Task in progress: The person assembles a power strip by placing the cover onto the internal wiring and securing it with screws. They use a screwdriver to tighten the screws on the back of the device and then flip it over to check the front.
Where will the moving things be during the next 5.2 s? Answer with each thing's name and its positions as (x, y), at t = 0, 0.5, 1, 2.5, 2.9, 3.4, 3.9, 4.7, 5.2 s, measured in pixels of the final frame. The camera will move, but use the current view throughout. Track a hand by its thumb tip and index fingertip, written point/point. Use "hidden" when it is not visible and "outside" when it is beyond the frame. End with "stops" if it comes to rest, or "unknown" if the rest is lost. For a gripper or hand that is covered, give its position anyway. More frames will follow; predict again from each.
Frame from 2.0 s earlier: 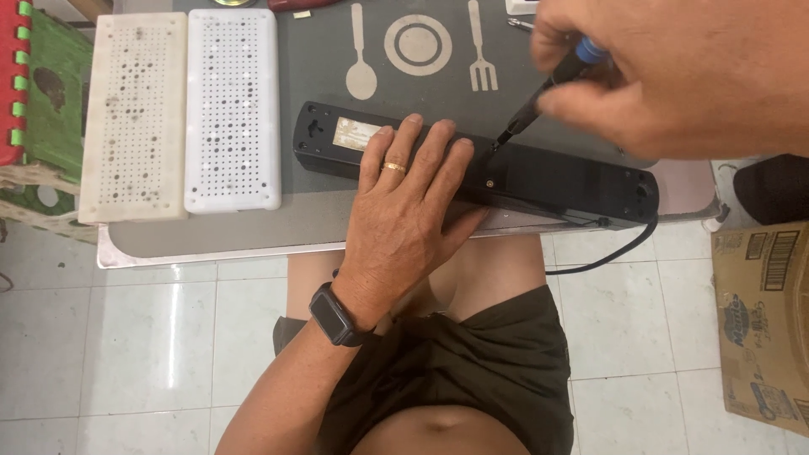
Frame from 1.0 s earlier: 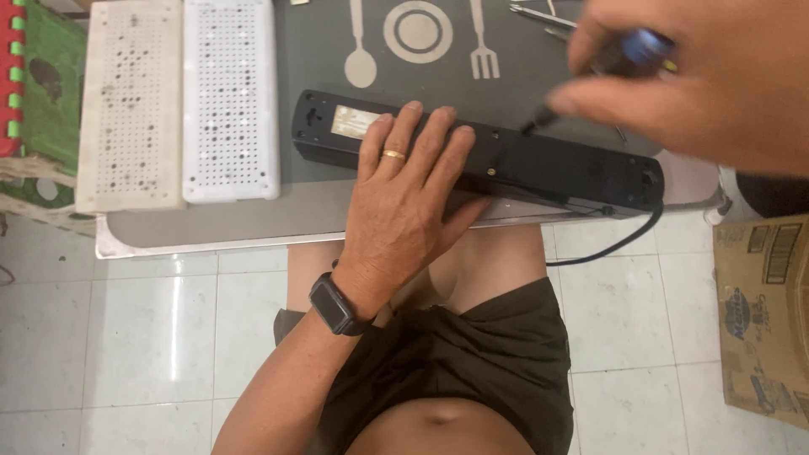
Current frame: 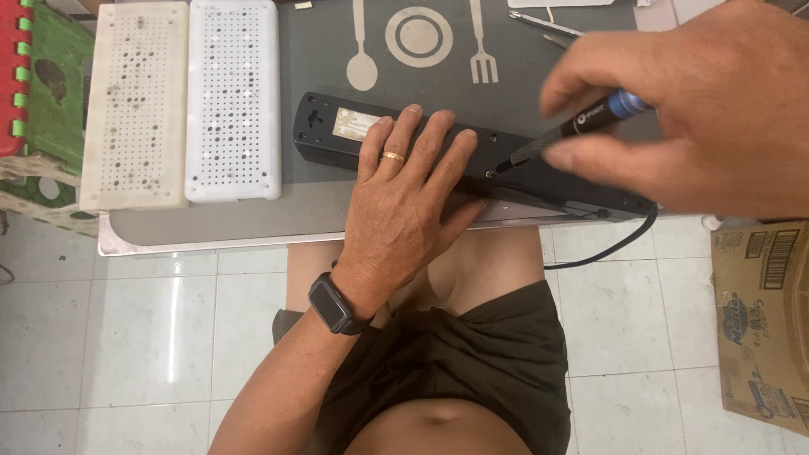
black screwdriver with blue cap: (575, 128) (556, 125) (553, 125) (561, 125) (560, 129) (579, 129) (581, 127) (566, 127) (655, 94)
left hand: (480, 194)/(468, 138) (482, 193)/(467, 140) (481, 191)/(468, 141) (486, 194)/(467, 140) (486, 194)/(466, 141) (488, 195)/(470, 140) (485, 192)/(468, 139) (492, 186)/(471, 141) (425, 193)/(451, 106)
right hand: (558, 149)/(561, 108) (530, 135)/(604, 100) (546, 140)/(592, 98) (533, 154)/(575, 95) (542, 144)/(576, 108) (552, 144)/(610, 116) (571, 142)/(589, 113) (539, 144)/(592, 118) (626, 67)/(631, 82)

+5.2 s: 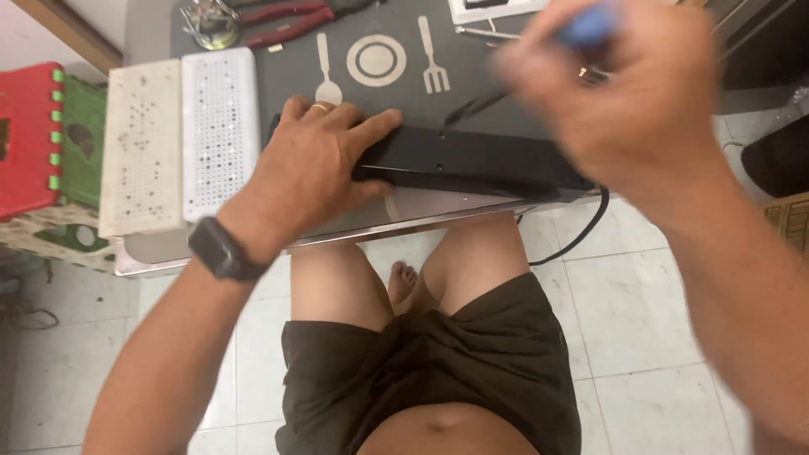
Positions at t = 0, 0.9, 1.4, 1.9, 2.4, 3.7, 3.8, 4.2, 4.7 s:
black power strip with coloured sockets: (436, 159) (490, 127) (490, 133) (494, 137) (481, 152) (470, 151) stops
black screwdriver with blue cap: (531, 73) (589, 201) (566, 206) (567, 209) (565, 215) (562, 228) stops
right hand: (500, 56)/(512, 67) (529, 228)/(525, 159) (503, 226)/(504, 169) (507, 228)/(507, 176) (513, 225)/(507, 159) (506, 250)/(505, 172) stops

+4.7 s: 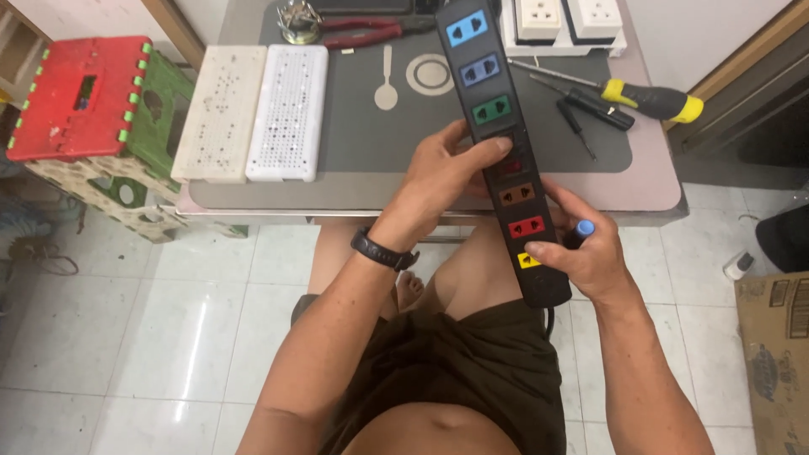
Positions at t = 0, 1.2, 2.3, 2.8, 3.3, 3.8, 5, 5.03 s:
black power strip with coloured sockets: (506, 154) (490, 157) (496, 170) (499, 186) (493, 196) (491, 200) (486, 207) (488, 207)
black screwdriver with blue cap: (578, 235) (570, 238) (573, 236) (568, 252) (567, 260) (562, 258) (553, 268) (554, 268)
left hand: (511, 143)/(494, 123) (508, 142)/(486, 131) (504, 154)/(488, 140) (505, 173)/(498, 166) (502, 184)/(489, 160) (500, 189)/(486, 160) (506, 196)/(493, 169) (507, 196)/(494, 168)
right hand: (524, 250)/(538, 183) (517, 249)/(533, 181) (515, 256)/(530, 185) (517, 266)/(527, 194) (517, 281)/(529, 208) (510, 280)/(522, 208) (499, 279)/(523, 212) (499, 279)/(522, 211)

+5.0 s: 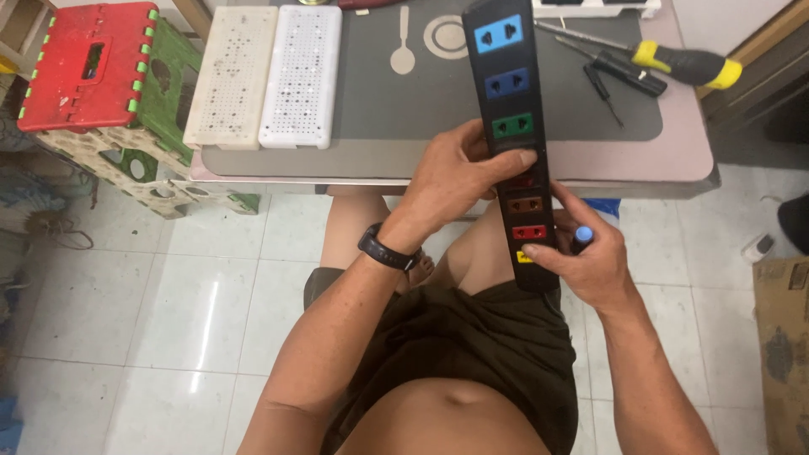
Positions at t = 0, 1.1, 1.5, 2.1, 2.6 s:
black power strip with coloured sockets: (520, 168) (591, 232) (605, 245) (596, 218) (596, 218)
black screwdriver with blue cap: (579, 240) (603, 286) (607, 294) (652, 289) (694, 250)
left hand: (538, 160)/(521, 133) (468, 173)/(471, 148) (502, 171)/(500, 170) (497, 157)/(493, 164) (600, 268)/(627, 217)
right hand: (520, 251)/(546, 182) (751, 305)/(775, 294) (587, 295)/(593, 294) (664, 270)/(661, 266) (702, 211)/(690, 179)

